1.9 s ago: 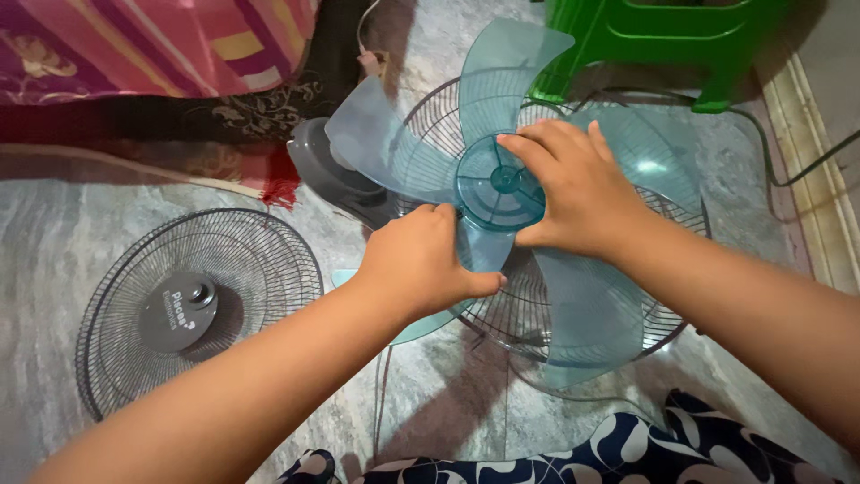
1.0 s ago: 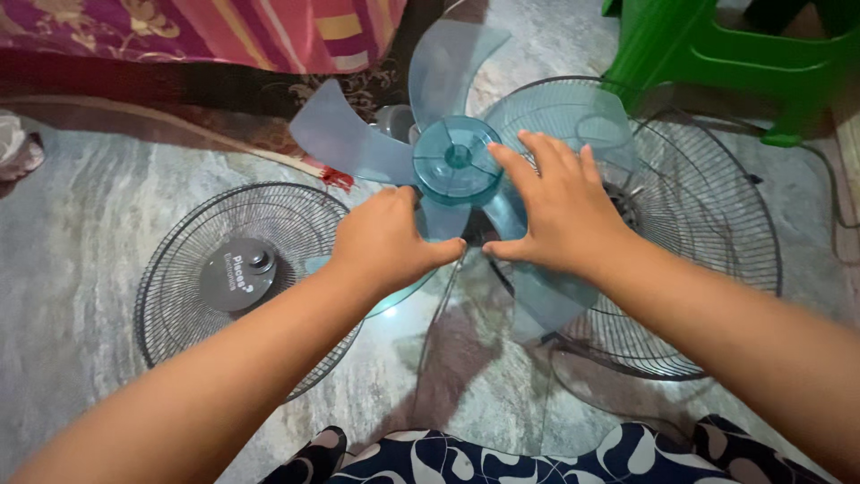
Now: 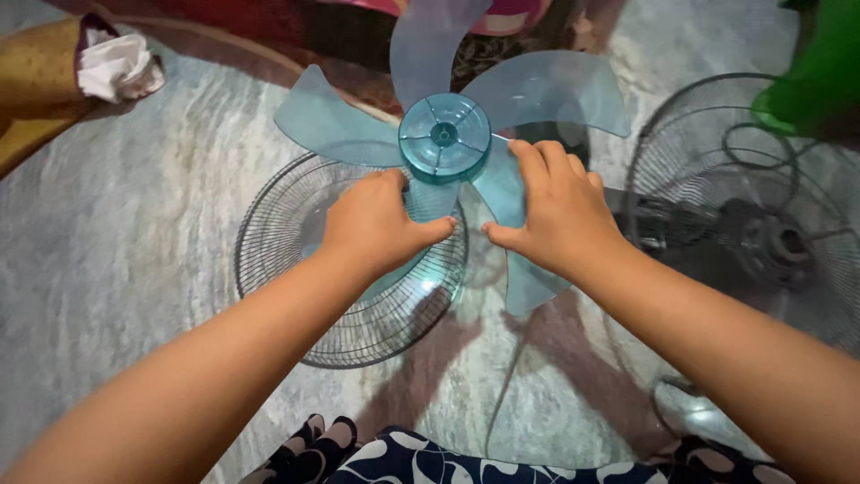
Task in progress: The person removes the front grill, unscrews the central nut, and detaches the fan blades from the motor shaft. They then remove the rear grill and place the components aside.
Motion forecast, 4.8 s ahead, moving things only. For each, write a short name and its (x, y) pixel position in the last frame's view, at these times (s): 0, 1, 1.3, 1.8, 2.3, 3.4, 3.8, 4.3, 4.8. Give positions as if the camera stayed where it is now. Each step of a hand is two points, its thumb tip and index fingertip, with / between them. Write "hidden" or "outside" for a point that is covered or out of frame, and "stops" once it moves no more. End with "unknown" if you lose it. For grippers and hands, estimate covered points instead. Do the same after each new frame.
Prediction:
translucent teal fan blade: (445, 137) (358, 140) (337, 137) stops
left hand: (446, 229)/(396, 191) (383, 215)/(340, 195) (366, 206)/(326, 193) (357, 207)/(318, 194) (359, 207)/(320, 195) (373, 202)/(331, 199) (379, 211)/(328, 193) (374, 203)/(328, 189) (372, 197)/(327, 186)
right hand: (491, 233)/(513, 145) (427, 239)/(438, 158) (409, 226)/(416, 151) (400, 222)/(404, 152) (401, 220)/(406, 150) (412, 208)/(411, 144) (412, 208)/(410, 143) (405, 207)/(409, 141) (399, 205)/(405, 141)

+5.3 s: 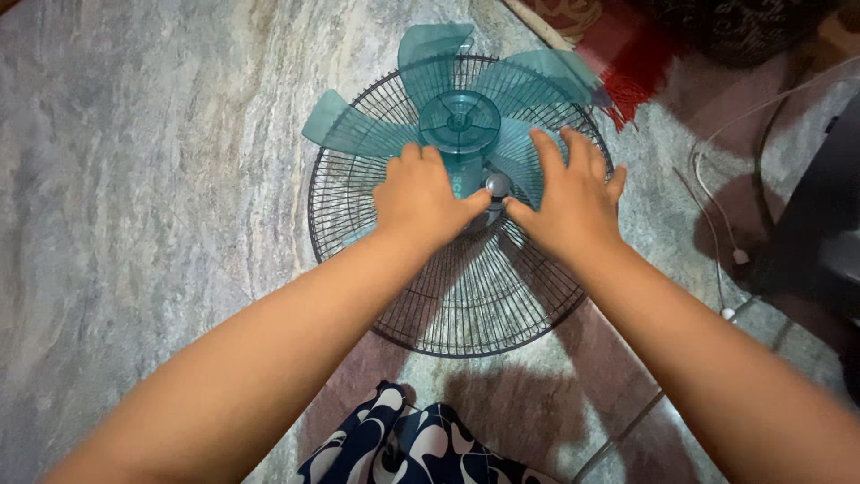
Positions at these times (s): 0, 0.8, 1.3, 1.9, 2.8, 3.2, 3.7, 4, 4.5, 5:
translucent teal fan blade: (460, 125) (425, 127) stops
left hand: (488, 198)/(429, 164) (495, 193)/(462, 139) (540, 219)/(499, 131) (603, 234)/(571, 122) (834, 307)/(834, 170) outside outside outside outside outside
right hand: (507, 212)/(540, 131) (518, 187)/(552, 124) (547, 214)/(584, 145) (601, 237)/(662, 164) outside outside outside outside outside outside

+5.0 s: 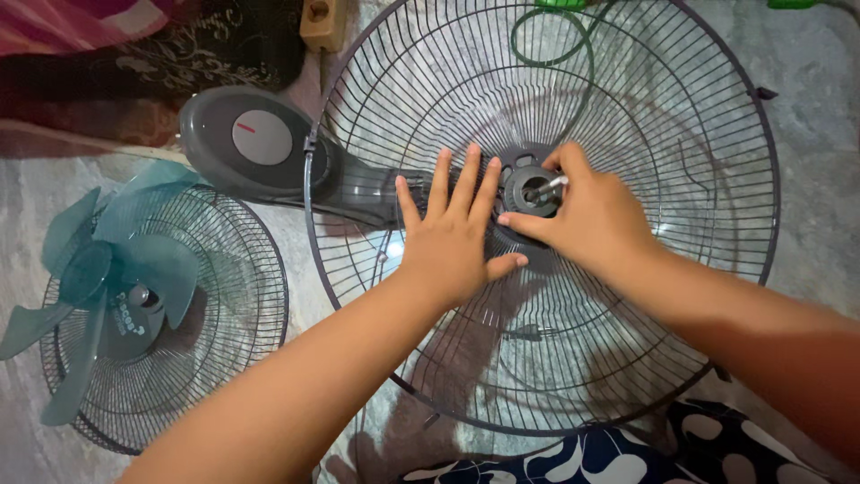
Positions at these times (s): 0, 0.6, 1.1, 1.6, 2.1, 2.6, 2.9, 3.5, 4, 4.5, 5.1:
gray plastic locking nut: (535, 192) (542, 185) (541, 187) (542, 178) (534, 176) (535, 182) (540, 188) (543, 205) (544, 210) (547, 214) (550, 217)
left hand: (522, 267)/(492, 162) (523, 268)/(496, 165) (523, 270)/(501, 163) (526, 270)/(504, 164) (519, 272)/(510, 168) (524, 270)/(505, 163) (527, 272)/(509, 166) (519, 280)/(503, 176) stops
right hand: (508, 222)/(554, 171) (515, 218)/(554, 185) (518, 223)/(563, 175) (518, 221)/(569, 190) (531, 239)/(562, 185) (527, 236)/(584, 195) (529, 231)/(576, 197) (542, 245)/(567, 192) (523, 239)/(575, 215) (541, 249)/(571, 194) (527, 246)/(570, 214)

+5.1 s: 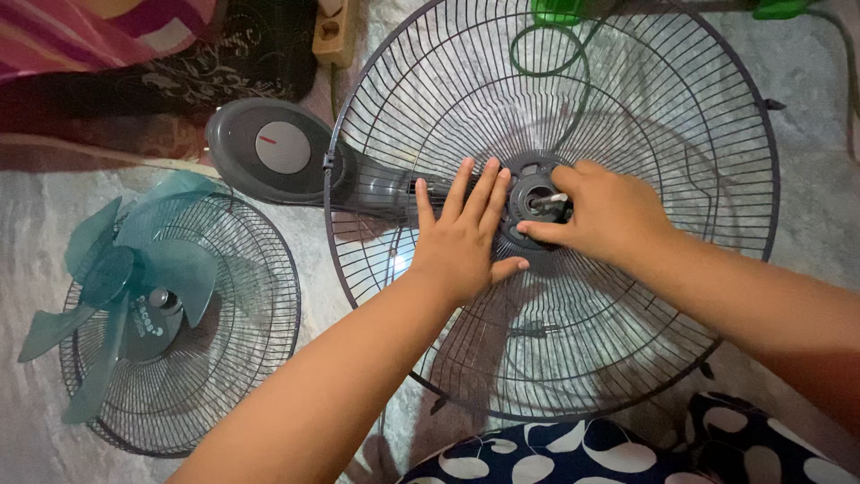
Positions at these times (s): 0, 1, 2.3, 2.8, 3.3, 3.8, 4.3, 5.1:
right hand: (526, 237)/(568, 202) (511, 229)/(566, 196) (509, 224)/(558, 194) (532, 237)/(544, 182) (511, 230)/(567, 193) (536, 236)/(549, 180) (515, 226)/(561, 180) (509, 230)/(539, 171)

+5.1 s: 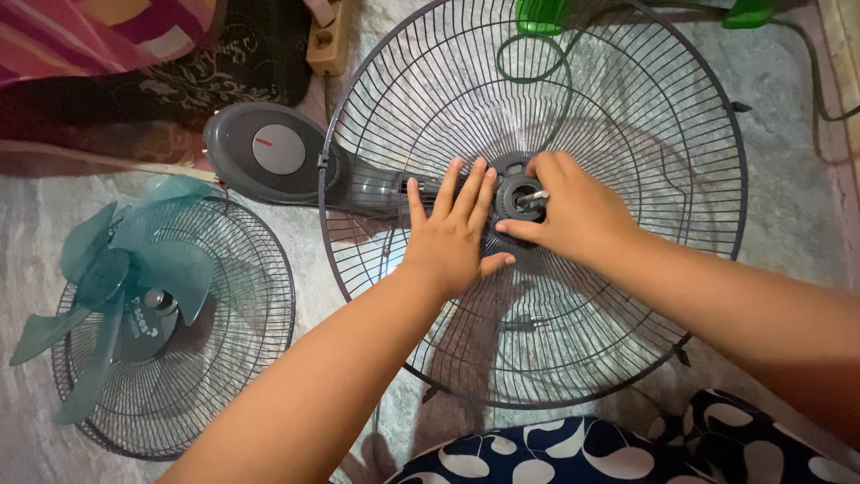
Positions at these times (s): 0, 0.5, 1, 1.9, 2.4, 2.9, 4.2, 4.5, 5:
right hand: (504, 233)/(535, 176) (519, 230)/(520, 177) (505, 224)/(541, 174) (508, 226)/(547, 180) (531, 230)/(522, 175) (514, 227)/(544, 178) (534, 237)/(520, 175) (510, 230)/(545, 176) (540, 231)/(518, 182)

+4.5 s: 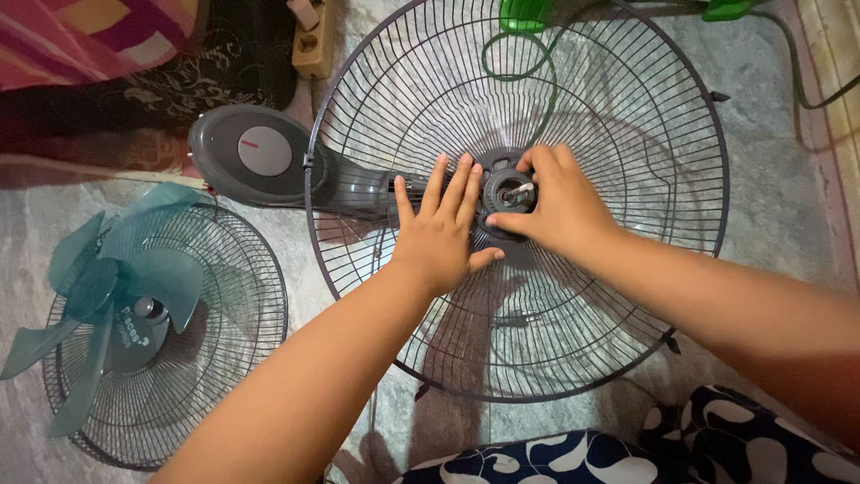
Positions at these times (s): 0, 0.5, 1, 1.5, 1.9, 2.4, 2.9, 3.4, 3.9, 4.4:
right hand: (493, 225)/(523, 170) (522, 224)/(497, 177) (499, 226)/(525, 172) (506, 232)/(519, 165) (498, 224)/(525, 173) (497, 234)/(522, 158) (512, 226)/(512, 171) (492, 227)/(528, 164) (508, 226)/(511, 167) (493, 228)/(524, 165)

